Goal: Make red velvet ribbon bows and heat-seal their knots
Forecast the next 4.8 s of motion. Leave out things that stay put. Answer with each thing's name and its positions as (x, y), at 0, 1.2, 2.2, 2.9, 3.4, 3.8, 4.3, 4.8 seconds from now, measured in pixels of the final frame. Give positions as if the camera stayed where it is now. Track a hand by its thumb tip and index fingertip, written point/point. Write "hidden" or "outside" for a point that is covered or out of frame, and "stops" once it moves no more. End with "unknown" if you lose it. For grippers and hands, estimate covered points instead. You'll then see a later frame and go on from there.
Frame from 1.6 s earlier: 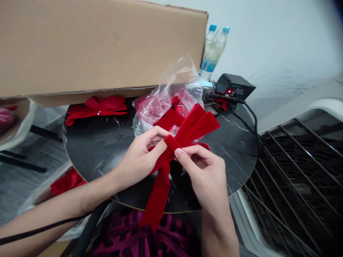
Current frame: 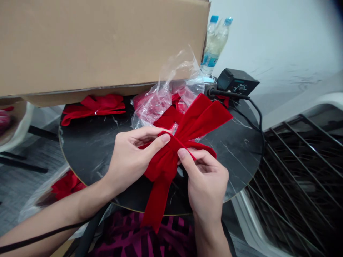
red velvet ribbon bow: (175, 143) (175, 147) (178, 154) (180, 153) (176, 153) (166, 130) (170, 117) (164, 126)
left hand: (170, 136)/(170, 135) (173, 140)/(171, 136) (174, 152)/(170, 139) (171, 143)/(163, 135) (176, 161)/(171, 153) (168, 126)/(160, 114) (173, 112)/(163, 105) (169, 129)/(160, 116)
right hand: (180, 150)/(181, 157) (180, 151)/(182, 161) (184, 158)/(187, 161) (189, 169)/(181, 162) unknown

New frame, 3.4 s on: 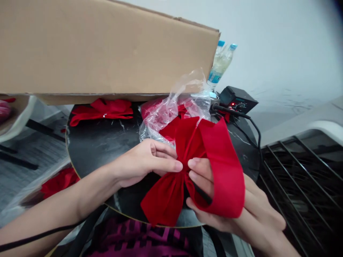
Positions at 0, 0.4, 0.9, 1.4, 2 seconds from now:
red velvet ribbon bow: (185, 166) (177, 142) (181, 130) (174, 137) (170, 147)
left hand: (186, 174)/(179, 165) (180, 140)/(171, 126) (184, 126)/(173, 116) (178, 141)/(169, 126) (175, 152)/(173, 130)

